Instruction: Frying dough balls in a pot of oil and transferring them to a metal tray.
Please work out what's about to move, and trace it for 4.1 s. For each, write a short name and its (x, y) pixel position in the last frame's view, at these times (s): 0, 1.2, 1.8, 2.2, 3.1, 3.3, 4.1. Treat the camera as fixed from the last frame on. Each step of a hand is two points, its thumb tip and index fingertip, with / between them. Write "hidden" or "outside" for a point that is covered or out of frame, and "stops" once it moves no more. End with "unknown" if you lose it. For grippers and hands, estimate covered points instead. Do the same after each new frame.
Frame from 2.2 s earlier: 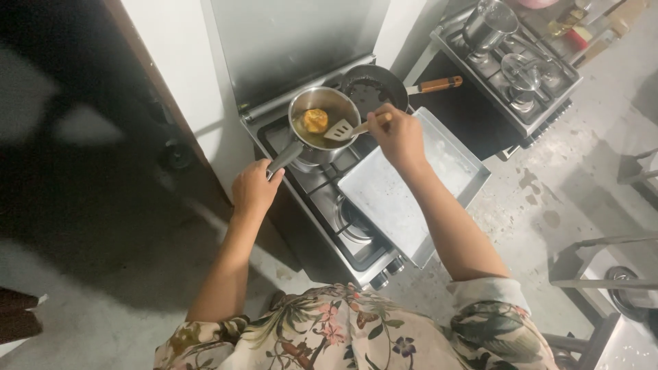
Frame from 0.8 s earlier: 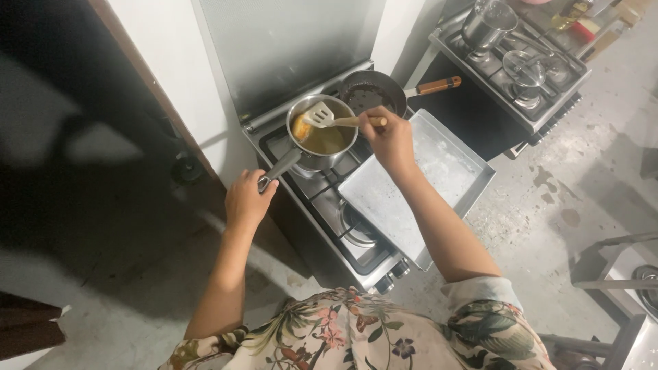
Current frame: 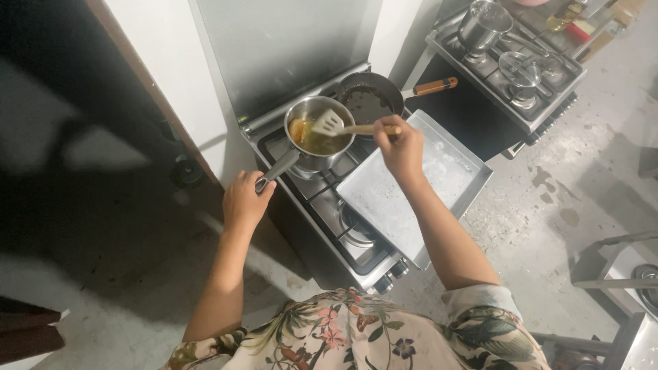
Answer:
slotted spatula with wooden handle: (354, 129) (348, 143) (336, 138) (331, 152) (348, 147) (355, 141) (377, 135)
round golden fried dough ball: (299, 131) (299, 131) (300, 136) (308, 125) (318, 130) (325, 134) (325, 134)
left hand: (273, 183)/(261, 177) (273, 187)/(260, 180) (271, 187)/(259, 180) (272, 187)/(260, 178) (272, 189)/(259, 177) (277, 185)/(264, 172) (296, 163)/(284, 168)
right hand: (376, 125)/(376, 126) (375, 146)/(376, 143) (358, 146)/(360, 142) (348, 180)/(349, 170) (361, 162)/(364, 154) (371, 159)/(374, 153) (392, 151)/(395, 145)

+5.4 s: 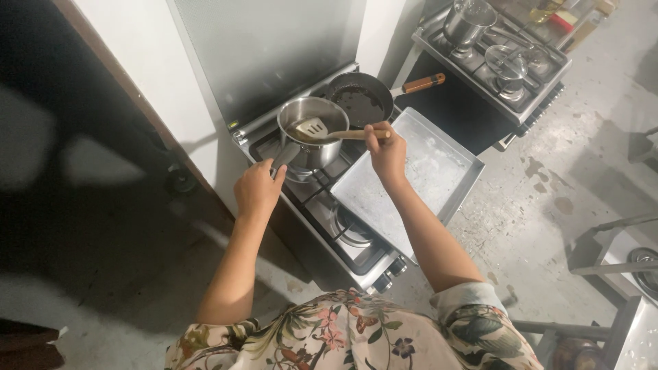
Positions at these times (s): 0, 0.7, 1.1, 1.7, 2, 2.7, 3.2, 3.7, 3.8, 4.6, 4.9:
slotted spatula with wooden handle: (343, 134) (344, 130) (348, 120) (355, 111) (355, 112) (356, 114) stops
right hand: (366, 127)/(366, 132) (363, 113)/(366, 124) (372, 106)/(372, 114) (389, 96)/(386, 107) (388, 97)/(386, 109) (389, 99)/(386, 110) (388, 100)/(385, 110) (385, 101)/(385, 111) stops

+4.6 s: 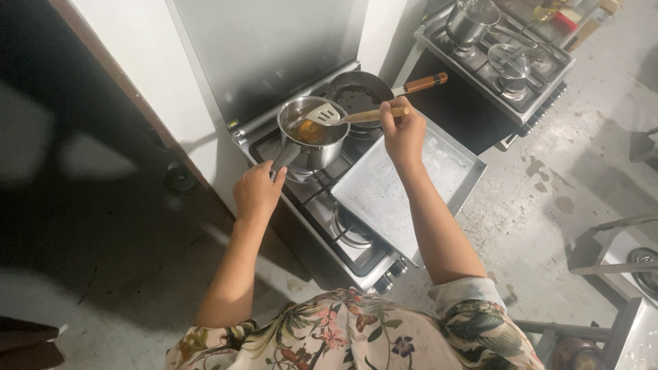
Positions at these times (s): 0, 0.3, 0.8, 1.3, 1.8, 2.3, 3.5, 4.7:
slotted spatula with wooden handle: (357, 117) (357, 117) (361, 120) (344, 138) (336, 145) (337, 139) (355, 131) (349, 139)
round golden fried dough ball: (309, 129) (309, 129) (309, 129) (309, 129) (311, 128) (311, 131) (311, 135) (298, 137)
left hand: (283, 168)/(272, 171) (284, 168)/(272, 173) (282, 179)/(270, 175) (280, 187)/(268, 184) (277, 193)/(265, 185) stops
right hand: (384, 104)/(385, 113) (384, 104)/(386, 112) (389, 109)/(390, 117) (362, 153)/(363, 144) (357, 173)/(353, 162) (358, 169)/(353, 157) (373, 158)/(372, 147) (367, 129)/(369, 131)

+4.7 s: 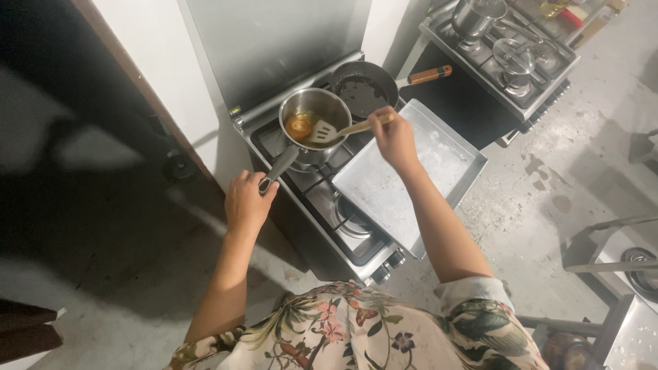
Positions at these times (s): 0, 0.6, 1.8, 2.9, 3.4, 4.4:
slotted spatula with wooden handle: (352, 128) (346, 130) (356, 128) (346, 132) (323, 131) (313, 130)
round golden fried dough ball: (300, 125) (296, 124) (309, 114) (296, 117) (283, 115) (277, 118)
left hand: (276, 183)/(264, 178) (276, 183)/(264, 179) (276, 182)/(264, 176) (268, 172)/(256, 168) (273, 190)/(263, 176) (274, 191)/(263, 177)
right hand: (370, 119)/(372, 121) (377, 125)/(374, 126) (400, 121)/(394, 124) (380, 133)/(376, 132) (345, 142)/(346, 133) (329, 138)/(328, 130)

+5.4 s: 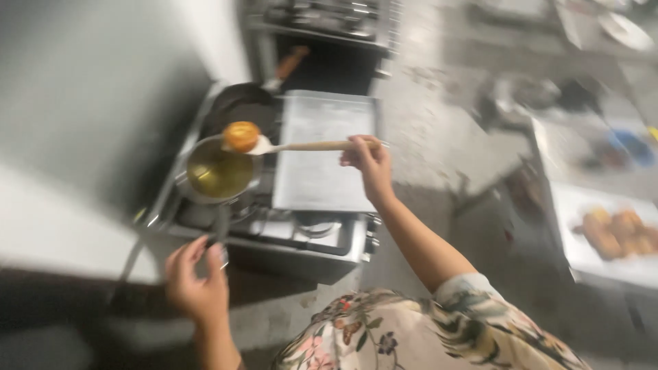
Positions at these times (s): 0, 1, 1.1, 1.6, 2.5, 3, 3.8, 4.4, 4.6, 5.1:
slotted spatula with wooden handle: (308, 146) (657, 236) outside outside (371, 154) (306, 152) (290, 164) stops
round golden fried dough ball: (242, 136) (606, 201) (611, 216) (615, 231) stops
left hand: (215, 243)/(202, 238) (402, 200)/(390, 198) (433, 203)/(423, 195) (461, 208)/(454, 199) (426, 213)/(419, 205) (363, 211)/(355, 209) (348, 208)/(340, 207) stops
right hand: (359, 139)/(351, 139) outside/(657, 257) outside outside (412, 158)/(403, 158) (351, 173)/(343, 167) (329, 185)/(327, 186) (323, 185)/(318, 206) (322, 187)/(319, 198) (318, 201)/(318, 216)

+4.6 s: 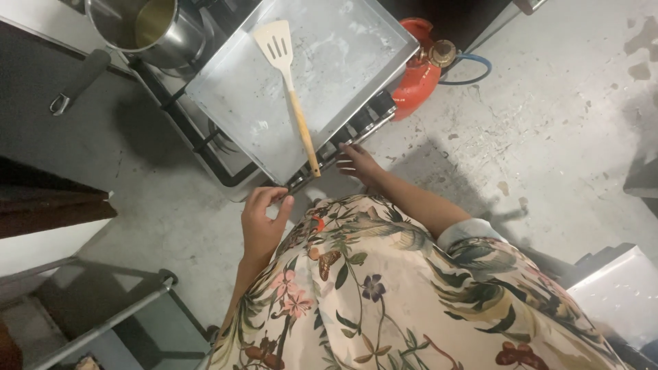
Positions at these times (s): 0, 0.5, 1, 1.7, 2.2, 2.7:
left hand: (290, 198)/(284, 191) (287, 197)/(282, 190) (259, 204)/(253, 200) (223, 216)/(219, 212) (313, 208)/(314, 199) (433, 291)/(438, 283)
right hand: (346, 141)/(343, 147) (326, 153)/(324, 164) (304, 176)/(309, 181) (294, 186)/(297, 193) (379, 228)/(376, 229) (436, 302)/(428, 294)

